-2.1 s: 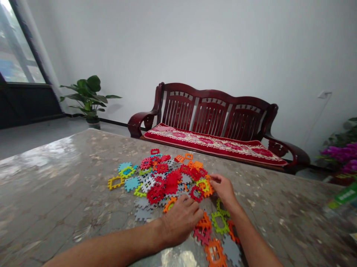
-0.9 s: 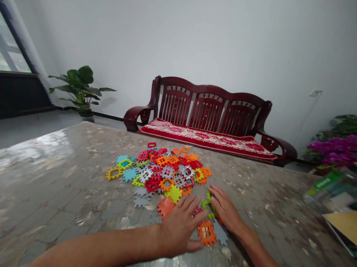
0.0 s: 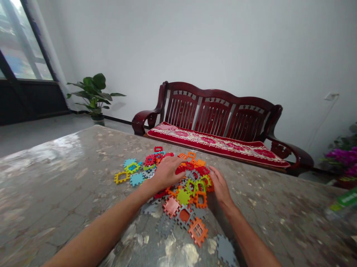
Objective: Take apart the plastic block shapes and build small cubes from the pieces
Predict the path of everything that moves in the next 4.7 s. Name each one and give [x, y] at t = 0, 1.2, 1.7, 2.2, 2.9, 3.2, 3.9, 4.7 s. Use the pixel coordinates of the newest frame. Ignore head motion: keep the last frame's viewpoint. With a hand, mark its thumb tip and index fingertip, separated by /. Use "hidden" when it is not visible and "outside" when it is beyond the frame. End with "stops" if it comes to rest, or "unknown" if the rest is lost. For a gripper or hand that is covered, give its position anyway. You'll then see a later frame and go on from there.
pile of colorful plastic block pieces: [170, 182] [152, 185] [149, 183] [147, 181] [144, 180] [147, 182] [144, 178] [140, 174]
orange window block piece: [198, 231] [198, 231] hidden hidden hidden hidden [187, 228] [160, 200]
left hand: [186, 171]/[187, 162] [133, 157]/[135, 157] [121, 152]/[126, 152] [119, 149]/[126, 150] [123, 150]/[128, 150] [124, 151]/[129, 151] [168, 228]/[180, 189] [141, 209]/[150, 199]
right hand: [212, 173]/[207, 167] [172, 172]/[173, 165] [188, 151]/[187, 148] [174, 150]/[172, 153] [145, 142]/[143, 150] [159, 146]/[157, 144] [181, 257]/[182, 201] [164, 203]/[156, 198]

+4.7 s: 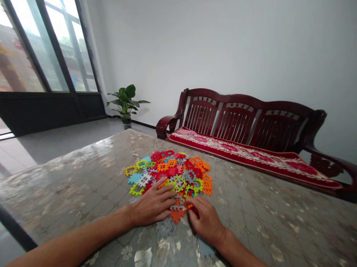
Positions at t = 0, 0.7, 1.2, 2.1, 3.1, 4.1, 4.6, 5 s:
orange window block piece: [189, 206] [182, 184] [182, 184] [182, 184] hidden hidden hidden hidden
gray solid block piece: [205, 248] [205, 248] [203, 242] hidden [196, 188] hidden hidden hidden
left hand: [172, 213]/[180, 204] [174, 197]/[179, 190] [176, 238]/[183, 227] [179, 200]/[183, 198] [178, 177]/[183, 174] [182, 198]/[183, 179] [183, 191]/[184, 177] [181, 166]/[177, 153]
right hand: [192, 210]/[185, 204] [196, 196]/[193, 185] outside/[192, 214] [210, 217]/[197, 205] [195, 188]/[192, 179] [193, 196]/[193, 182] [189, 192]/[191, 185] [182, 166]/[184, 159]

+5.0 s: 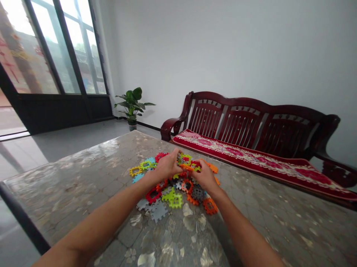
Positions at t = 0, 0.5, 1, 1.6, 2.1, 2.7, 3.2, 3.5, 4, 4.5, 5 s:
pile of colorful plastic block pieces: [174, 184] [175, 181] [176, 180] [176, 180] [177, 180] [177, 178] [176, 178] [178, 177] stops
lime green window block piece: [173, 199] [173, 199] [167, 199] [160, 206] [149, 219] [149, 219] [149, 219] [149, 219] [152, 227] [167, 206] [174, 204]
left hand: [185, 169]/[182, 155] [164, 188]/[166, 162] [155, 217]/[155, 180] [157, 217]/[161, 184] [155, 206]/[162, 187] [153, 197]/[163, 183] [167, 171]/[176, 161] [172, 168]/[179, 155] [153, 224]/[160, 188] [159, 208]/[162, 193] [161, 204]/[160, 192]
right hand: [187, 169]/[189, 162] [191, 180]/[188, 170] [166, 213]/[170, 185] [167, 204]/[169, 188] unknown

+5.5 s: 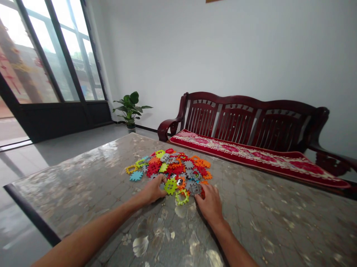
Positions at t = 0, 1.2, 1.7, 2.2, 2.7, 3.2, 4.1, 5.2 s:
lime green window block piece: [171, 186] [190, 198] [192, 199] [193, 209] stops
left hand: [163, 193]/[164, 184] [181, 201]/[187, 184] [182, 203]/[186, 184] [187, 194]/[189, 184] [196, 196]/[193, 184] [187, 177]/[186, 171] [161, 152]/[157, 146] [192, 224]/[195, 197]
right hand: [199, 194]/[198, 186] [200, 195]/[203, 177] [202, 192]/[204, 178] [196, 193]/[196, 183] [198, 189]/[195, 181] [203, 187]/[202, 180] [203, 191]/[200, 184] [199, 190]/[194, 184]

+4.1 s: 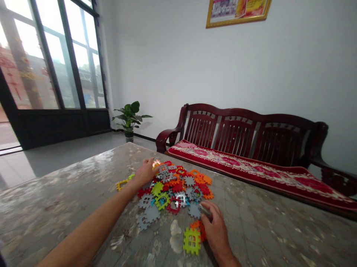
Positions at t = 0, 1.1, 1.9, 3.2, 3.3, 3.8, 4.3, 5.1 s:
lime green window block piece: [192, 241] [194, 238] [195, 229] [199, 217] [197, 216] [178, 182] hidden hidden
left hand: [158, 166]/[154, 158] [191, 262]/[195, 222] [187, 240]/[188, 213] [194, 231]/[198, 207] [194, 230]/[197, 210] [176, 188]/[174, 181] [153, 167]/[154, 162] [138, 176]/[139, 172]
right hand: [205, 215]/[201, 205] [199, 215]/[194, 206] [195, 237]/[193, 225] [198, 216]/[201, 210] [197, 214]/[199, 208] [198, 211]/[196, 209] [198, 215]/[196, 212] [208, 210]/[206, 208]

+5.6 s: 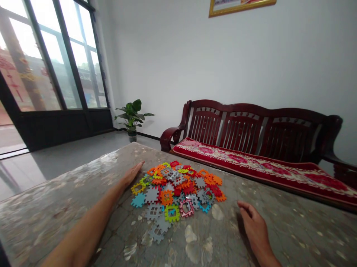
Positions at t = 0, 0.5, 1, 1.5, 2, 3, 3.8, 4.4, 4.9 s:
pile of colorful plastic block pieces: [176, 191] [176, 190] [178, 195] [195, 212] [199, 207] [208, 205] [204, 214] [212, 222] [229, 236]
left hand: [143, 163]/[145, 162] [157, 161]/[161, 162] [168, 171]/[171, 167] [187, 184]/[189, 177] [181, 159]/[181, 159] unknown
right hand: [242, 208]/[239, 203] [224, 181]/[221, 177] [208, 182]/[205, 178] [228, 195]/[222, 190] [241, 197]/[233, 193] [241, 195]/[233, 193] [251, 194]/[240, 191] [246, 197]/[237, 192] [261, 205]/[250, 201]

